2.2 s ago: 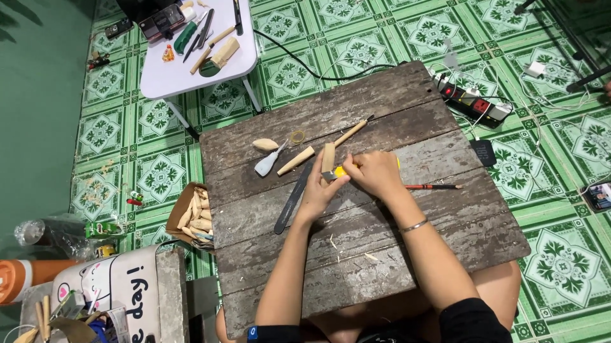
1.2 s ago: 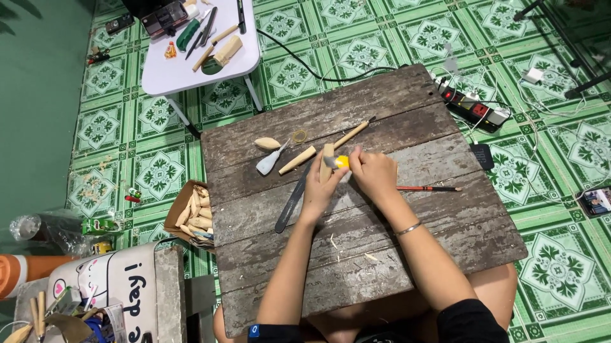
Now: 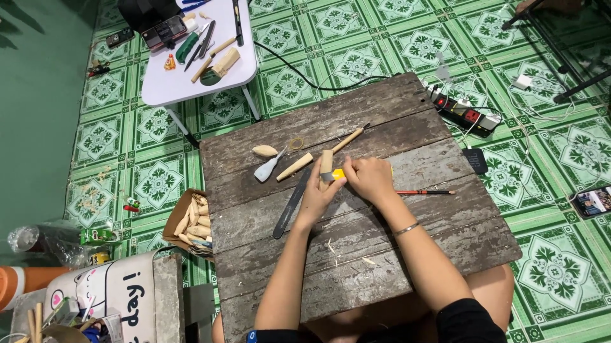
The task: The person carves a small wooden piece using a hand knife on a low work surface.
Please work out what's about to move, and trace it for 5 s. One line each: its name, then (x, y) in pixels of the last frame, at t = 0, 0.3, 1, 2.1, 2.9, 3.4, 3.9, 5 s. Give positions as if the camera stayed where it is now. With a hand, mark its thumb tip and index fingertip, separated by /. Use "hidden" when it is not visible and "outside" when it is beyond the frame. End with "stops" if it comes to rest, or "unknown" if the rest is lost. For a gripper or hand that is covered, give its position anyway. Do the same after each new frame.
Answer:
left hand: (344, 180)/(322, 154) (348, 174)/(326, 155) (347, 178)/(328, 155) (346, 172)/(327, 154) (346, 177)/(328, 155) (344, 181)/(334, 164) (345, 180)/(331, 155) (346, 176)/(328, 152)

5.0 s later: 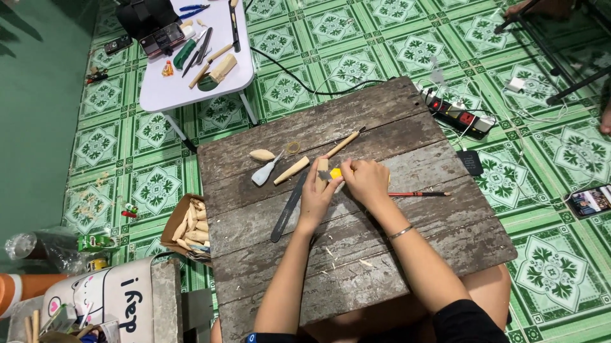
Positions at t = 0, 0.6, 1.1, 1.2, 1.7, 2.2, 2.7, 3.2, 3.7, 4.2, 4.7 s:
yellow utility knife: (337, 172) (338, 175) (338, 175) (336, 169) (337, 168) (339, 173) (337, 175) (356, 146) (357, 155) (349, 159) (339, 175)
left hand: (342, 178)/(325, 155) (343, 180)/(328, 156) (344, 179)/(325, 157) (338, 174)/(323, 158) (341, 174)/(334, 177) (343, 179)/(335, 182) (343, 178)/(336, 177) (319, 166)/(328, 168) (327, 170)/(317, 162) (341, 179)/(333, 161) (344, 181)/(321, 160)
right hand: (347, 161)/(352, 180) (346, 162)/(353, 180) (346, 159)/(354, 180) (345, 158)/(352, 180) (344, 156)/(353, 180) (346, 160)/(356, 180) (345, 161)/(353, 180) (363, 139)/(355, 161) (337, 154)/(342, 155) (330, 167)/(334, 154) (342, 167)/(352, 177)

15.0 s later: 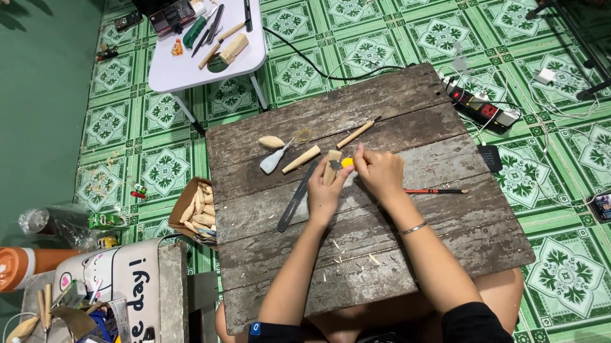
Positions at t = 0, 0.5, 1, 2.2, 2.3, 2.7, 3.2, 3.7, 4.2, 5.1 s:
yellow utility knife: (348, 163) (347, 168) (345, 164) (348, 163) (348, 171) (349, 165) (374, 134) (367, 144) (350, 165) (350, 161)
left hand: (353, 168)/(334, 155) (352, 173)/(333, 149) (350, 166)/(334, 153) (353, 164)/(335, 150) (356, 171)/(334, 149) (354, 167)/(336, 149) (333, 159)/(334, 148) (331, 160)/(326, 155) (334, 167)/(332, 149) (353, 169)/(337, 149)
right hand: (359, 147)/(365, 170) (353, 154)/(363, 171) (351, 151)/(362, 171) (354, 150)/(362, 171) (354, 156)/(365, 174) (353, 154)/(363, 170) (381, 130)/(378, 146) (359, 146)/(368, 125) (351, 154)/(364, 172) (356, 151)/(366, 169)

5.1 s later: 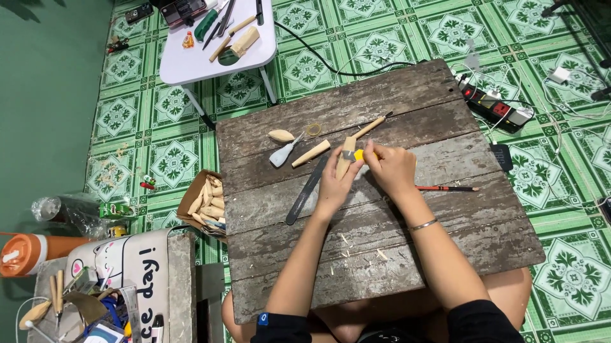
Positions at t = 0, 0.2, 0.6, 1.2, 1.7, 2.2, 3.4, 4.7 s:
left hand: (363, 163)/(347, 142) (361, 170)/(345, 147) (366, 167)/(354, 168) (365, 166)/(353, 166) (360, 159)/(349, 173) (364, 173)/(349, 177) (361, 176)/(350, 147) (364, 174)/(353, 145)

